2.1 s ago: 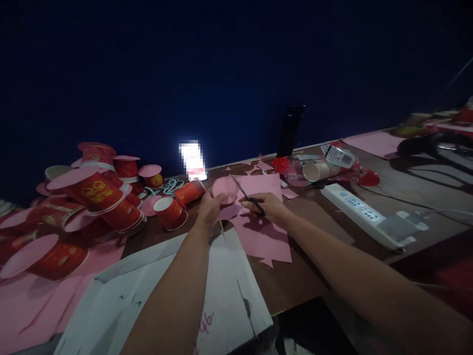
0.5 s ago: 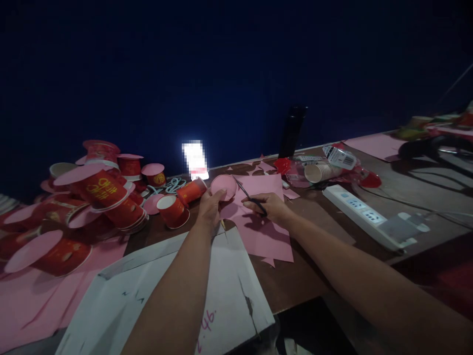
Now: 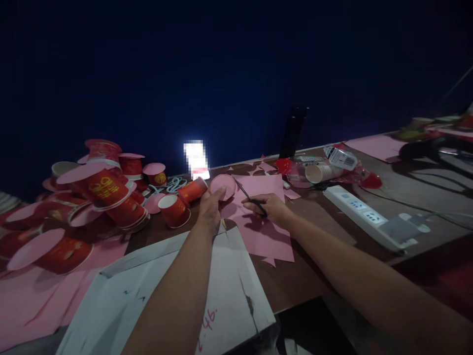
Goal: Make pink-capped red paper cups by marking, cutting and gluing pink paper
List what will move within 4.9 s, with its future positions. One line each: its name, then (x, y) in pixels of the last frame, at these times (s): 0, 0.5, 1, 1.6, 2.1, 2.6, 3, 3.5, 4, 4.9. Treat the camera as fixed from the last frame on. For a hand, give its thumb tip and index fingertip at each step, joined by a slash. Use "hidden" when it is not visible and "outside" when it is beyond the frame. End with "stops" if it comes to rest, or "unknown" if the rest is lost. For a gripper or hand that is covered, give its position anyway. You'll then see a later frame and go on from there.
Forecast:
black-handled scissors: (251, 200) (251, 201) (250, 200) (250, 200) (250, 201) (250, 201) (252, 199) (266, 188) (270, 188) (256, 193)
right hand: (244, 205)/(242, 202) (243, 206)/(241, 203) (243, 207)/(241, 202) (243, 206)/(242, 203) (243, 205)/(242, 203) (243, 206)/(241, 203) (244, 202)/(244, 200) (258, 183)/(259, 188) (267, 179)/(265, 184) (251, 193)/(246, 193)

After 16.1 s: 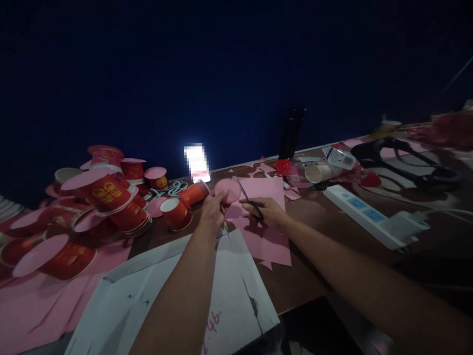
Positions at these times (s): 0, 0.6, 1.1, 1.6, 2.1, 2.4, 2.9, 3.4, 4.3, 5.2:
pink paper circle: (228, 191) (226, 191) (224, 191) (222, 189) (222, 190) (222, 189) (225, 189) (225, 189) hidden (225, 179)

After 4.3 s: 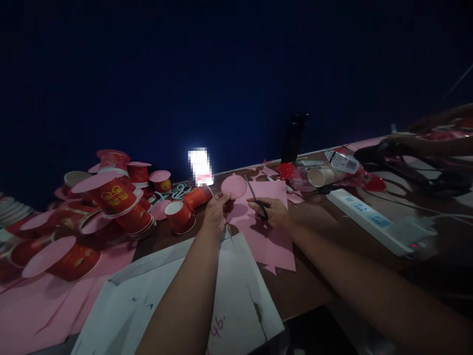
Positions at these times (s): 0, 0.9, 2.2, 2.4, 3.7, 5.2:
right hand: (250, 203)/(247, 202) (246, 203)/(245, 201) (242, 211)/(238, 205) (243, 210)/(239, 205) (243, 210)/(240, 207) (264, 204)/(266, 193)

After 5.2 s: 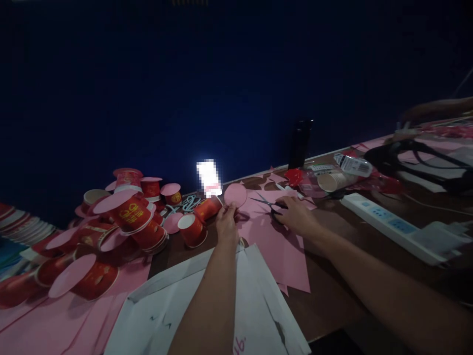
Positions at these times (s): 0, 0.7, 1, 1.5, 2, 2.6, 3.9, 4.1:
black-handled scissors: (269, 204) (281, 202) stops
pink paper circle: (236, 195) (256, 197) (262, 201) (260, 207) (262, 211) (258, 212) stops
left hand: (237, 201)/(232, 205) (254, 204)/(251, 206) (260, 206)/(257, 211) (261, 213)/(250, 196) (262, 219)/(265, 224) stops
right hand: (275, 213)/(277, 201) (268, 204)/(267, 204) (272, 200)/(274, 209) (269, 207)/(274, 215) (274, 203)/(275, 210) (297, 194)/(301, 191) (286, 176)/(285, 178) (286, 178)/(283, 177)

